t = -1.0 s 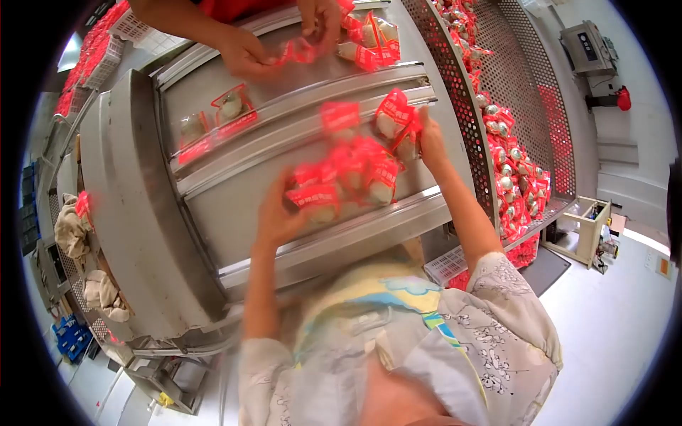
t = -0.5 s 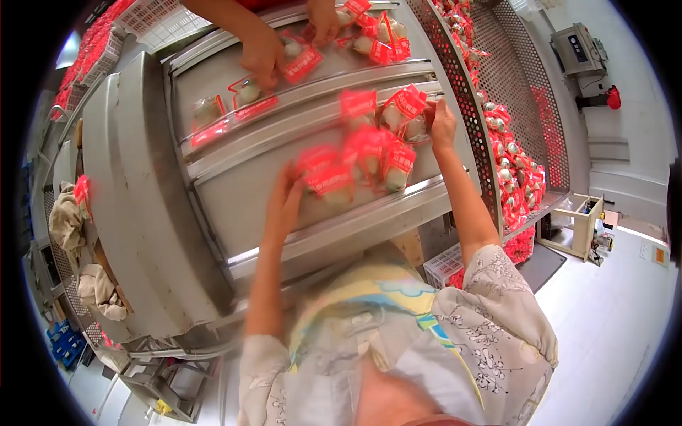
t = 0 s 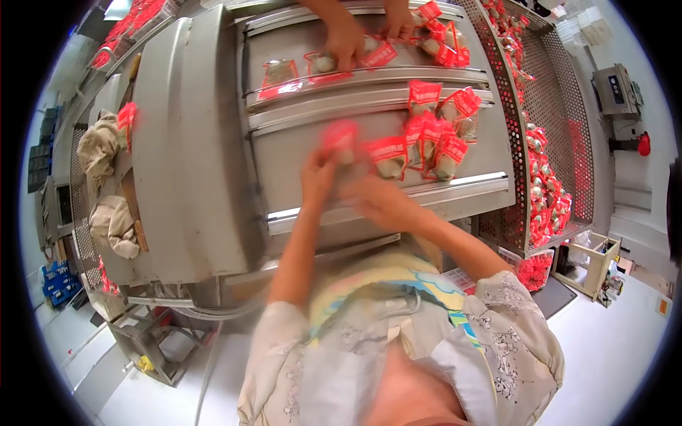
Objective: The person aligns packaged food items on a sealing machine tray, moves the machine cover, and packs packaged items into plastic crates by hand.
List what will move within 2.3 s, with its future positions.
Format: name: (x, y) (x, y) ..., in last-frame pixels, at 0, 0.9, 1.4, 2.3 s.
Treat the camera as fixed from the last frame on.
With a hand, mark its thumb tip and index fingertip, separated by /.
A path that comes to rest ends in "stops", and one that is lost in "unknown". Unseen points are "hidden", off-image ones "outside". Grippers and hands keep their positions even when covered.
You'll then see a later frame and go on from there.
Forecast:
red and clear egg packet: (343, 147) (318, 148) (304, 159) (296, 137)
left hand: (337, 152)/(334, 152) (300, 150)/(309, 152) (281, 160)/(290, 162) (278, 141)/(279, 144)
right hand: (358, 196)/(351, 182) (327, 129)/(332, 138) (307, 139)/(317, 146) (300, 111)/(306, 107)

